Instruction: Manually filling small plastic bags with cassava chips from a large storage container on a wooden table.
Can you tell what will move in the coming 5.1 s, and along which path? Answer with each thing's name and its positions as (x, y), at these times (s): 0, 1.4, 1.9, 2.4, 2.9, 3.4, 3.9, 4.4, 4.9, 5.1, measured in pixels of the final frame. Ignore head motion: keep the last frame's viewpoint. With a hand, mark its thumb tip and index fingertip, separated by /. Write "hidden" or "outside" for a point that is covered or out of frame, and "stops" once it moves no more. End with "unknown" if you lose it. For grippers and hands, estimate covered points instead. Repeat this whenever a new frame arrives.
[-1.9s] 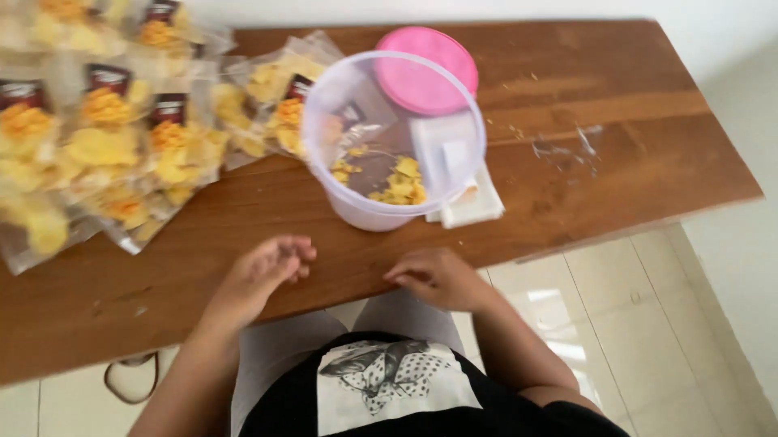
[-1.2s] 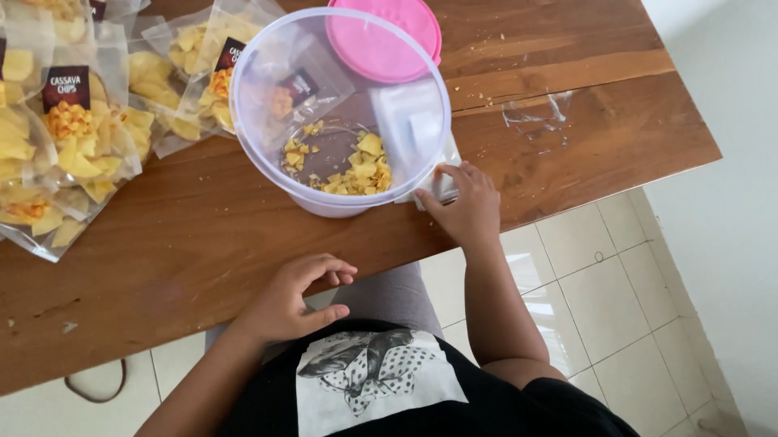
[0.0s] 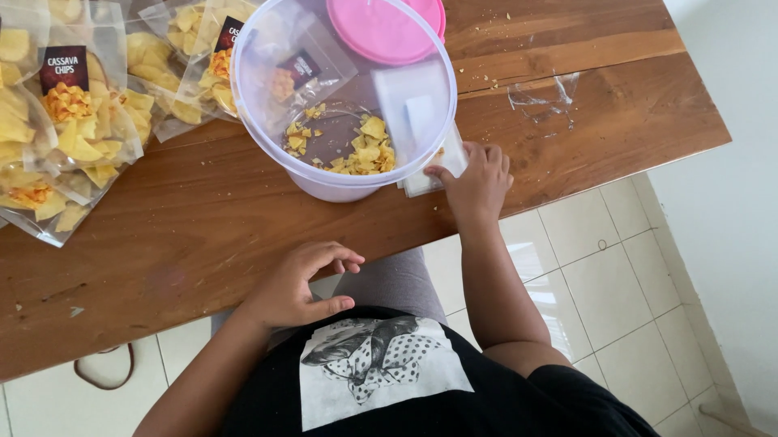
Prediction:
clear labelled cassava chips bag: (421, 134) (420, 132) (419, 127) (482, 190) (344, 273) (368, 276) (365, 259) (364, 262) (341, 242) (294, 266)
left hand: (356, 302)/(360, 264) (396, 267)/(395, 239) (413, 244)/(421, 220) (422, 297)/(444, 193) (387, 292)/(374, 226) (400, 345)/(400, 218) (392, 293)/(400, 208) (404, 326)/(392, 222) (355, 264)/(335, 277) (344, 321)/(300, 329)
right hand: (426, 169)/(465, 150) (416, 179)/(435, 170) (440, 161)/(440, 162) (461, 215)/(462, 209) (414, 229)/(418, 197) (398, 286)/(379, 260) (380, 256)/(378, 255) (392, 251)/(412, 272) (373, 264)/(391, 280) (347, 288)/(374, 295)

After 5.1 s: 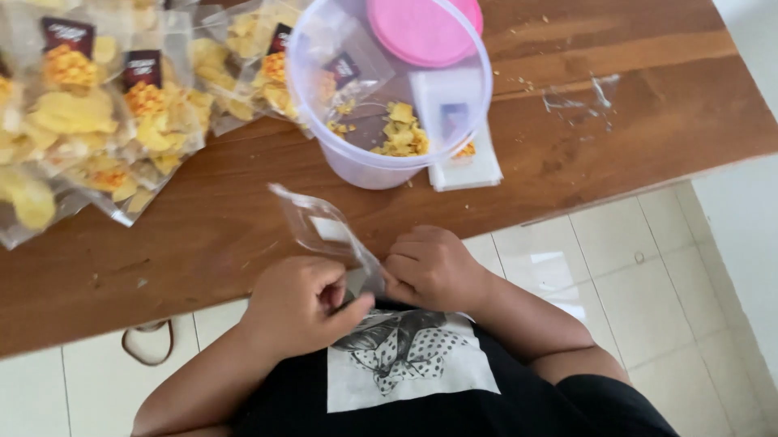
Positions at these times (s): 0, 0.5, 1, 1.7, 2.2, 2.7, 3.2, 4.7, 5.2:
clear labelled cassava chips bag: (331, 237) (228, 243) (283, 216) (293, 224) (302, 246) (300, 217) (305, 216) (282, 241) (258, 176)
handful of cassava chips: hidden hidden hidden hidden hidden hidden (396, 143) (378, 107) (398, 77)
left hand: (371, 301)/(329, 306) (347, 283)/(279, 182) (327, 269)/(323, 166) (211, 227)/(239, 166) (384, 312)/(358, 194) (249, 271)/(348, 198) (270, 280)/(356, 170) (241, 259)/(342, 197) (259, 182)/(263, 96)
right hand: (375, 268)/(401, 277) (328, 257)/(338, 241) (340, 291)/(320, 257) (337, 287)/(320, 266) (334, 304)/(328, 275) (378, 120)/(372, 87) (411, 170)/(390, 131) (382, 135)/(392, 120) (395, 101)/(393, 95)

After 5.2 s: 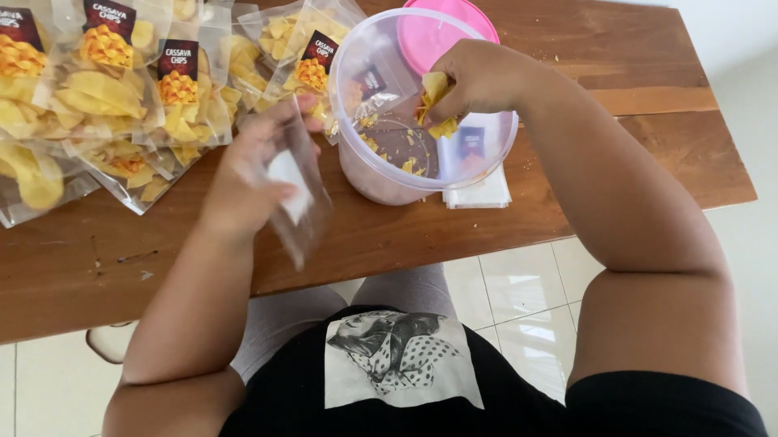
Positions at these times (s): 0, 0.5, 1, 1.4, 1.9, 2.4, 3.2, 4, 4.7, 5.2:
clear labelled cassava chips bag: (292, 185) (315, 163) (309, 152) (315, 7) (429, 72) (432, 85) (400, 63) (416, 54) (427, 79) (417, 94)
handful of cassava chips: (436, 104) (398, 88) (387, 64) (468, 5) (487, 3) (462, 57) hidden hidden hidden hidden
handful of cassava chips: hidden hidden hidden hidden hidden hidden hidden hidden (472, 108) (442, 46)
left hand: (291, 190)/(307, 108) (365, 167)/(301, 105) (356, 159)/(276, 83) (434, 31)/outside (462, 120)/(421, 20) (463, 130)/(418, 27) (435, 95)/(392, 16) (433, 91)/outside (450, 141)/(425, 32) (449, 134)/(400, 34)
right hand: (431, 126)/(428, 120) (386, 102)/(376, 85) (370, 79)/(365, 63) (454, 17)/outside (459, 14)/outside (461, 97)/(441, 49) (449, 147)/(445, 127) (425, 189)/(392, 182) (470, 115)/(454, 99) (441, 45)/(446, 46)

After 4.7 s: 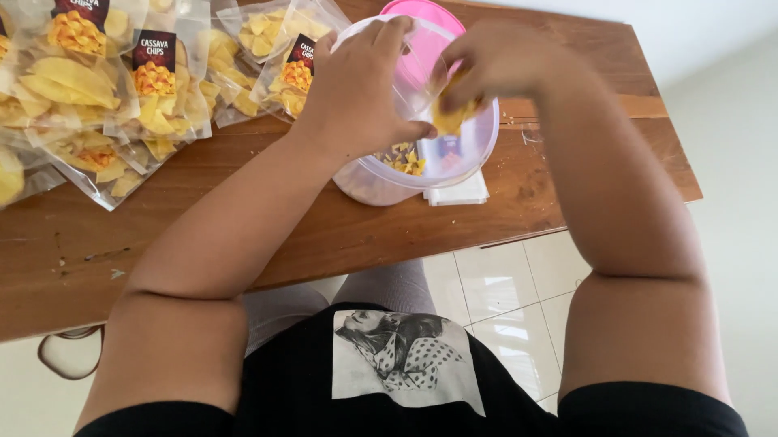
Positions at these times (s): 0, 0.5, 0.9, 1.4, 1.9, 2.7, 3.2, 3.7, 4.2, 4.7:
clear labelled cassava chips bag: (411, 75) (401, 90) (403, 90) (405, 89) (396, 82) (390, 77) (390, 75) (399, 93) (395, 92) (395, 82)
handful of cassava chips: (453, 104) (426, 43) (429, 38) (411, 80) hidden hidden hidden hidden hidden hidden
handful of cassava chip crumbs: hidden hidden hidden hidden hidden (402, 164) (425, 149) (440, 50) hidden hidden
left hand: (434, 135)/(410, 30) (432, 130)/(384, 31) (431, 132)/(386, 33) (429, 133)/(387, 33) (418, 120)/(386, 24) (425, 111)/(374, 37) (418, 115)/(386, 26) (430, 138)/(391, 37) (430, 136)/(389, 48) (408, 117)/(387, 37)
right hand: (451, 110)/(435, 96) (425, 42)/(430, 43) (427, 68)/(426, 48) (408, 66)/(426, 40) (416, 141)/(413, 111) (403, 192)/(373, 185) (435, 156)/(420, 137) (445, 85)/(436, 66) (464, 38)/(411, 56) (399, 134)/(390, 126)

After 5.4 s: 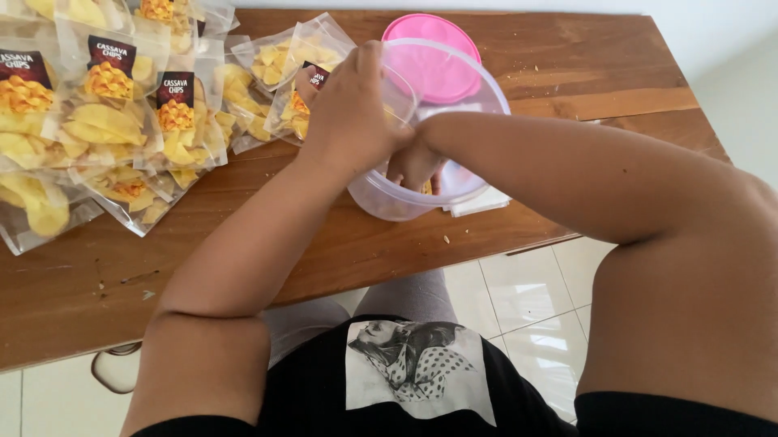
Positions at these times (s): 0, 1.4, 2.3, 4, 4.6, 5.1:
clear labelled cassava chips bag: (391, 100) (394, 107) (418, 99) (418, 55) (210, 147) (251, 90)
left hand: (416, 125)/(385, 68) (408, 147)/(404, 69) (418, 91)/(405, 53) (426, 109)/(389, 53) (217, 220)/(159, 173) (218, 103)/(190, 84)
right hand: (412, 202)/(396, 209) (429, 70)/(404, 76) (452, 99)/(417, 77) (579, 20)/(558, 57) (241, 220)/(248, 178) (266, 162)/(270, 118)

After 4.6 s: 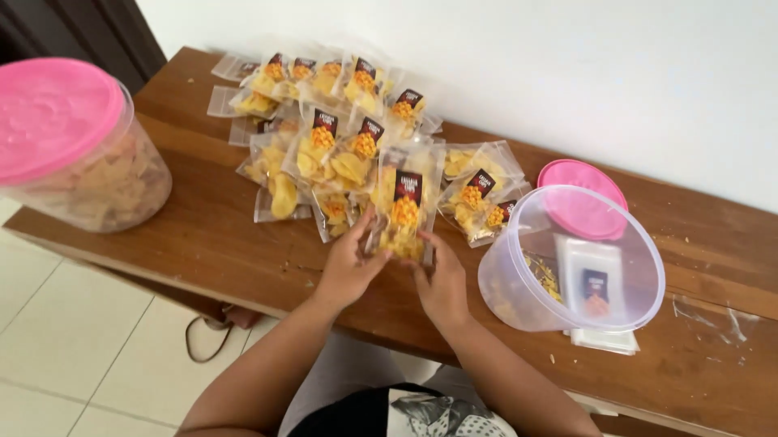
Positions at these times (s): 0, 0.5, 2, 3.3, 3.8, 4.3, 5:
clear labelled cassava chips bag: (405, 203) (443, 176) stops
translucent plastic tub: (565, 263) (565, 263) (565, 263) (532, 272) (628, 200) (620, 193) (620, 193)
round pink lid: (582, 200) (582, 200) (578, 181) (573, 245) (685, 168) (684, 151) (684, 151)
left hand: (396, 252)/(371, 207) (418, 177)/(407, 159) (555, 311)/(564, 293) (514, 246)/(500, 244) (635, 173)/(616, 150) (620, 178)/(614, 162) (293, 276)/(297, 272)
right hand: (404, 260)/(423, 233) (439, 227)/(456, 200) (619, 200)/(629, 196) (646, 283)/(637, 286) (725, 214)/(722, 219) (687, 199)/(681, 207) (402, 248)/(414, 246)

